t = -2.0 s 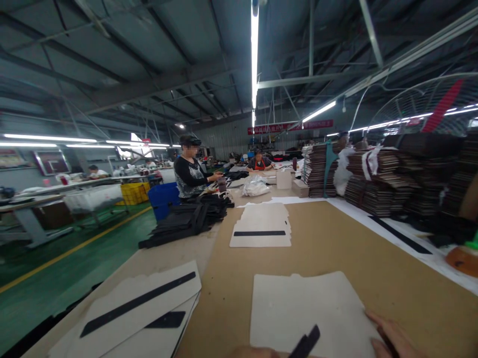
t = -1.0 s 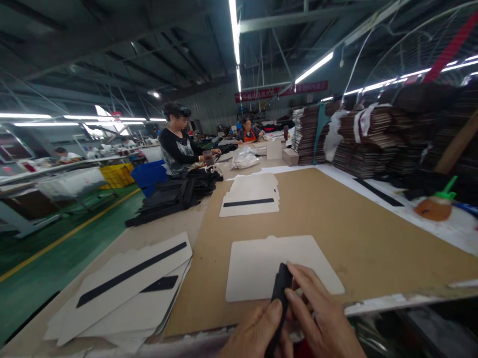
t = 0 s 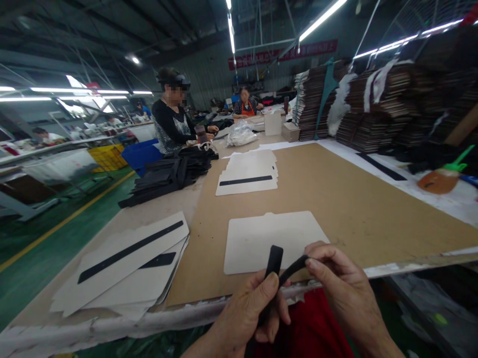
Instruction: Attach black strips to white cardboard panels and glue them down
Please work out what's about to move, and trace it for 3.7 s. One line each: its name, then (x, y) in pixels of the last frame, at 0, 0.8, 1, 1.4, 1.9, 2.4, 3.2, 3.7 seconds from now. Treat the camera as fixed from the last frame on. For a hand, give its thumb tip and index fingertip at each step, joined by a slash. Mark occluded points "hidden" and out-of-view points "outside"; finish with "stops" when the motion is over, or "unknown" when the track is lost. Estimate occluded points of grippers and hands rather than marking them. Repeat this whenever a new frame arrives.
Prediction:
bunch of black strips: (269, 293) (269, 295) (272, 282) (237, 275) (200, 259) (223, 239) (224, 232) (224, 233)
black strip: (288, 276) (278, 281) (280, 285) (359, 299) (274, 282) (275, 242) (272, 236) (271, 235)
left hand: (280, 272)/(290, 285) (272, 262)/(289, 280) (268, 262)/(286, 313) (259, 265)/(259, 300) (229, 252)/(221, 260) (235, 244)/(231, 248) (236, 234)/(233, 238) (237, 234)/(233, 238)
right hand: (308, 259)/(311, 267) (304, 271)/(295, 247) (299, 274)/(298, 259) (337, 255)/(325, 257) (309, 313)/(291, 297) (316, 237)/(319, 235) (314, 229)/(317, 229) (313, 228)/(316, 230)

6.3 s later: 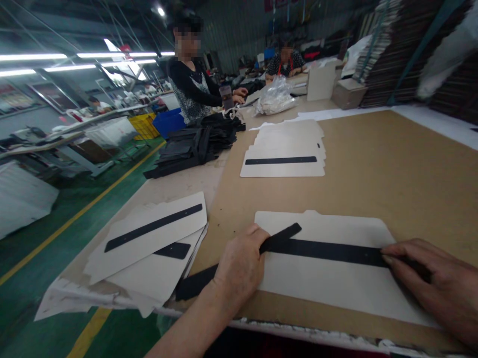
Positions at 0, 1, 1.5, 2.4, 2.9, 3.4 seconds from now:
white cardboard panel: (329, 262) (327, 278) (332, 303) (275, 168) (273, 165) hidden
bunch of black strips: (239, 263) (232, 286) (217, 298) (222, 186) (219, 182) hidden
black strip: (327, 252) (325, 267) (322, 294) (272, 165) (272, 162) hidden
left hand: (260, 249)/(270, 245) (266, 290)/(274, 245) (252, 314)/(267, 290) (239, 177)/(245, 176) (237, 180)/(244, 174) unknown
right hand: (389, 256)/(383, 254) (381, 301)/(364, 267) unknown

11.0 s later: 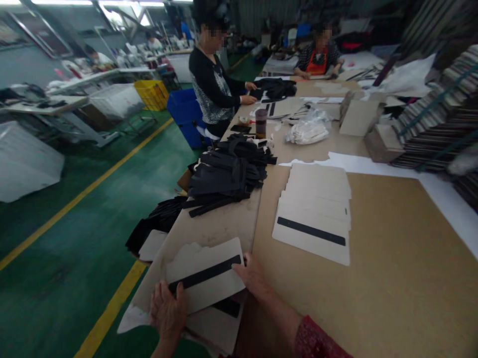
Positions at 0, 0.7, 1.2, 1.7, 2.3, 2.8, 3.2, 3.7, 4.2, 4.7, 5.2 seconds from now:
white cardboard panel with black strip: (205, 276) (312, 245) (315, 247) (315, 247) (315, 247) hidden hidden hidden hidden hidden hidden
white cardboard panel with black strip: (217, 318) (217, 318) (217, 318) (196, 306) (283, 273) (319, 262) (319, 263) (312, 264) (312, 264) hidden hidden
white cardboard panel with black strip: hidden hidden hidden hidden (206, 298) (206, 298) (206, 298) (205, 303) (214, 300) (313, 271) (318, 278)
right hand: (234, 266)/(237, 262) (342, 254)/(341, 251) (316, 262)/(318, 255) (246, 292)/(245, 286) (301, 264)/(297, 258) (349, 259)/(347, 258) (318, 265)/(320, 255) (248, 303)/(245, 290) (245, 298)/(243, 288) (350, 268)/(348, 263) (293, 280)/(291, 269)

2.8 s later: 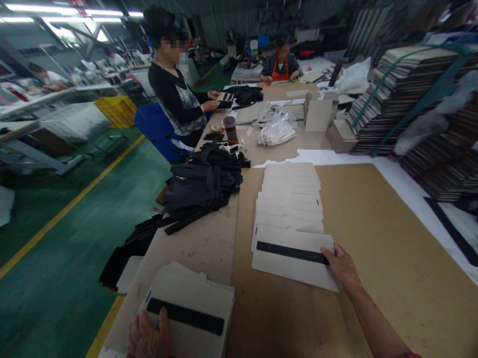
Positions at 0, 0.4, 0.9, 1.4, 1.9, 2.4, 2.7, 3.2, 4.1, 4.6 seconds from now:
white cardboard panel with black strip: (185, 320) (185, 320) (186, 327) (197, 321) (295, 266) (299, 272) (299, 272) (299, 272) hidden hidden
white cardboard panel with black strip: hidden hidden hidden (184, 320) (184, 320) (184, 320) (184, 320) (182, 323) (276, 283) (293, 280)
right hand: (322, 247)/(322, 247) (295, 260)/(297, 249) (232, 315)/(229, 302) (227, 310)/(227, 300) (324, 256)/(324, 251) (274, 280)/(273, 269) (227, 313)/(223, 298) (223, 306)/(226, 299) (304, 272)/(303, 266) (322, 265)/(319, 258)

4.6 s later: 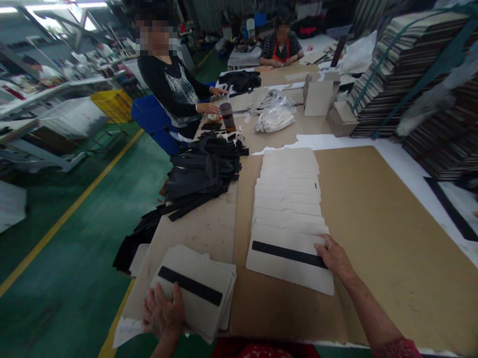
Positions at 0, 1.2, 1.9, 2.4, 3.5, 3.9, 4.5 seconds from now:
white cardboard panel with black strip: (290, 258) (316, 239) (316, 239) hidden hidden hidden hidden
white cardboard panel with black strip: (190, 290) (275, 259) (274, 261) (293, 256) (287, 254) (281, 257) (284, 262)
left hand: (173, 283)/(158, 285) (182, 285)/(178, 266) (237, 251)/(234, 237) (257, 241)/(257, 233) unknown
right hand: (317, 243)/(315, 237) (305, 270)/(315, 261) (306, 253)/(308, 258) (329, 246)/(332, 246) (317, 237)/(326, 230) (315, 243)/(324, 235) (225, 290)/(227, 277)

